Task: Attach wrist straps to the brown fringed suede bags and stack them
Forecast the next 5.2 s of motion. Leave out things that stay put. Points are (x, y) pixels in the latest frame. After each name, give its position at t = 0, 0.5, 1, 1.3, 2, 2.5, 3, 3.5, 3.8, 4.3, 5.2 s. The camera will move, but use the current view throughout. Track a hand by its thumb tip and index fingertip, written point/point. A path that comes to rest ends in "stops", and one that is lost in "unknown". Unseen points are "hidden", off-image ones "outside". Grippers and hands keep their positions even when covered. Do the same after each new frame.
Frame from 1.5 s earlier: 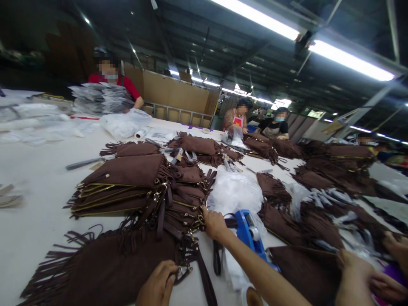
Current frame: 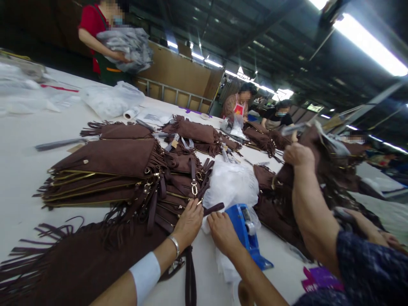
clear plastic sleeve: hidden hidden hidden (214, 228) (198, 260) outside outside outside hidden hidden hidden
left hand: (202, 219)/(205, 210) (201, 220)/(205, 212) (201, 224)/(203, 221) (203, 227)/(209, 220) (189, 264)/(204, 266) outside unknown
right hand: (212, 227)/(209, 225) (214, 225)/(214, 228) (213, 225)/(210, 228) (213, 223)/(218, 227) (208, 249)/(210, 262) outside outside outside outside unknown

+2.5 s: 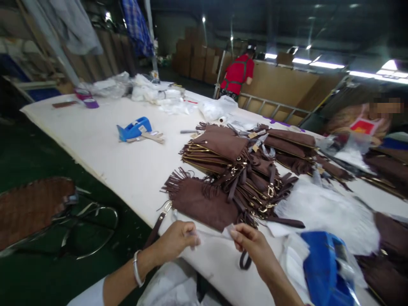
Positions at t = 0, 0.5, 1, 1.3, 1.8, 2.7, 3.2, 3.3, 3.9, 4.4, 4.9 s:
brown wrist strap with metal clasp: (154, 231) (154, 231) (154, 231) (154, 231) (154, 231) (153, 240) (152, 240) (153, 240) (150, 242) (139, 246) (137, 244)
clear plastic sleeve: (214, 234) (177, 264) (153, 273) (136, 293) outside (113, 293) (116, 285) (118, 283) (129, 271) (120, 262) (124, 252)
left hand: (200, 242)/(196, 245) (161, 280)/(157, 279) (128, 288)/outside outside outside (116, 286)/(121, 293) (118, 277)/(127, 282) (120, 273)/(129, 278) (138, 253)/(145, 252) (129, 251)/(130, 261) (132, 243)/(132, 252)
right hand: (233, 231)/(234, 235) (203, 236)/(211, 249) (184, 244)/(189, 254) (169, 246)/(174, 256) (142, 270)/(146, 278) (137, 246)/(145, 253) (138, 246)/(146, 252) (139, 246)/(146, 252) (144, 240)/(147, 251) (165, 228)/(160, 229) (166, 214)/(165, 216)

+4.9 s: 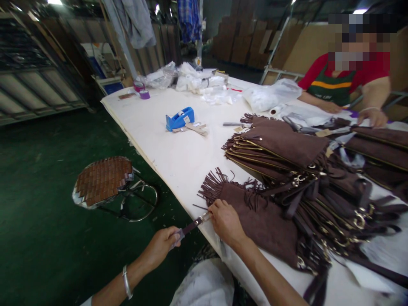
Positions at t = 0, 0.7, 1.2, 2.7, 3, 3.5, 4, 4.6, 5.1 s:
brown fringed suede bag: (254, 221) (255, 225) (263, 228) (255, 223) (271, 230) (269, 228) (269, 229) (268, 230) (266, 229)
brown wrist strap with metal clasp: (182, 234) (184, 262) (187, 265) hidden (197, 248) (194, 251) (192, 251) (189, 271) (187, 275)
clear plastic sleeve: (173, 241) (176, 270) (180, 273) hidden (195, 248) (191, 252) (189, 252) (185, 273) (184, 277)
left hand: (180, 235)/(180, 243) (210, 232)/(210, 237) (215, 229)/(214, 226) (234, 222)/(222, 225) (232, 215)/(228, 236) (226, 207)/(226, 236) (220, 230)/(218, 239) (215, 241)/(216, 243) (213, 241)/(212, 242)
right hand: (212, 214)/(211, 216) (217, 226)/(210, 225) (226, 229)/(216, 225) (218, 235)/(220, 232) (232, 231)/(227, 227) (228, 224)/(223, 226) (231, 226)/(230, 233) (220, 249)/(215, 245) (217, 243)/(216, 246)

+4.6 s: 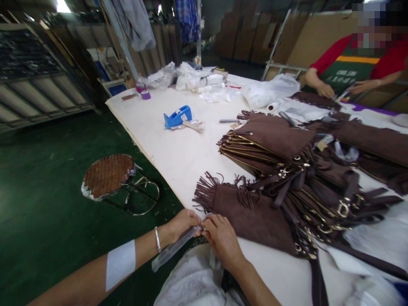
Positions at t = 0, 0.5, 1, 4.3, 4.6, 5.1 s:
brown wrist strap with metal clasp: (177, 247) (175, 250) (177, 258) (187, 257) (176, 263) (177, 260)
clear plastic sleeve: (174, 249) (173, 253) (176, 260) (185, 260) (174, 266) (175, 263)
left hand: (202, 225)/(203, 226) (201, 225)/(201, 226) (203, 232)/(200, 226) (208, 230)/(207, 232) (199, 234)/(198, 235) (196, 232)/(197, 234)
right hand: (206, 231)/(202, 228) (204, 226)/(204, 229) (208, 225)/(204, 223) outside (208, 241)/(206, 241) (203, 234)/(198, 234)

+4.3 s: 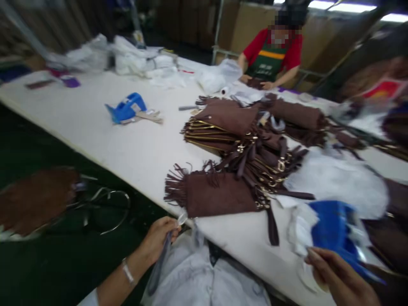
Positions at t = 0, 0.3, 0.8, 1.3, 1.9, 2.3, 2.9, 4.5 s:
brown wrist strap with metal clasp: (162, 258) (150, 270) (151, 267) (152, 268) (154, 267) (155, 267) (157, 262) (155, 272)
clear plastic sleeve: (161, 261) (149, 274) (149, 271) (151, 272) (152, 272) (153, 271) (156, 266) (154, 276)
left hand: (180, 221)/(179, 223) (171, 229)/(171, 230) stops
right hand: (302, 254)/(300, 249) (181, 232)/(179, 232) (175, 227)/(170, 229) (175, 228)/(169, 231) (178, 232)/(173, 224) (179, 236)/(174, 225) (176, 231)/(176, 226) (174, 238)/(171, 242)

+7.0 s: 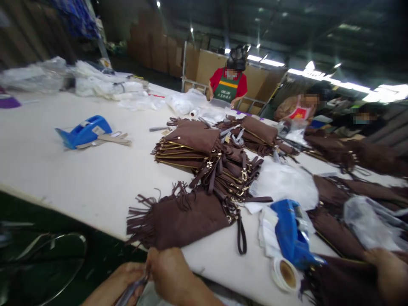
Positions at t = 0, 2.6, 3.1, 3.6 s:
brown fringed suede bag: (186, 219) (195, 218) (191, 218) (185, 221)
brown wrist strap with metal clasp: (131, 291) hidden (130, 283) (145, 267)
clear plastic sleeve: (129, 293) hidden (128, 286) (144, 270)
right hand: (156, 275)/(153, 264) (204, 227)/(198, 223) (199, 224)/(196, 223) (203, 227)/(199, 222)

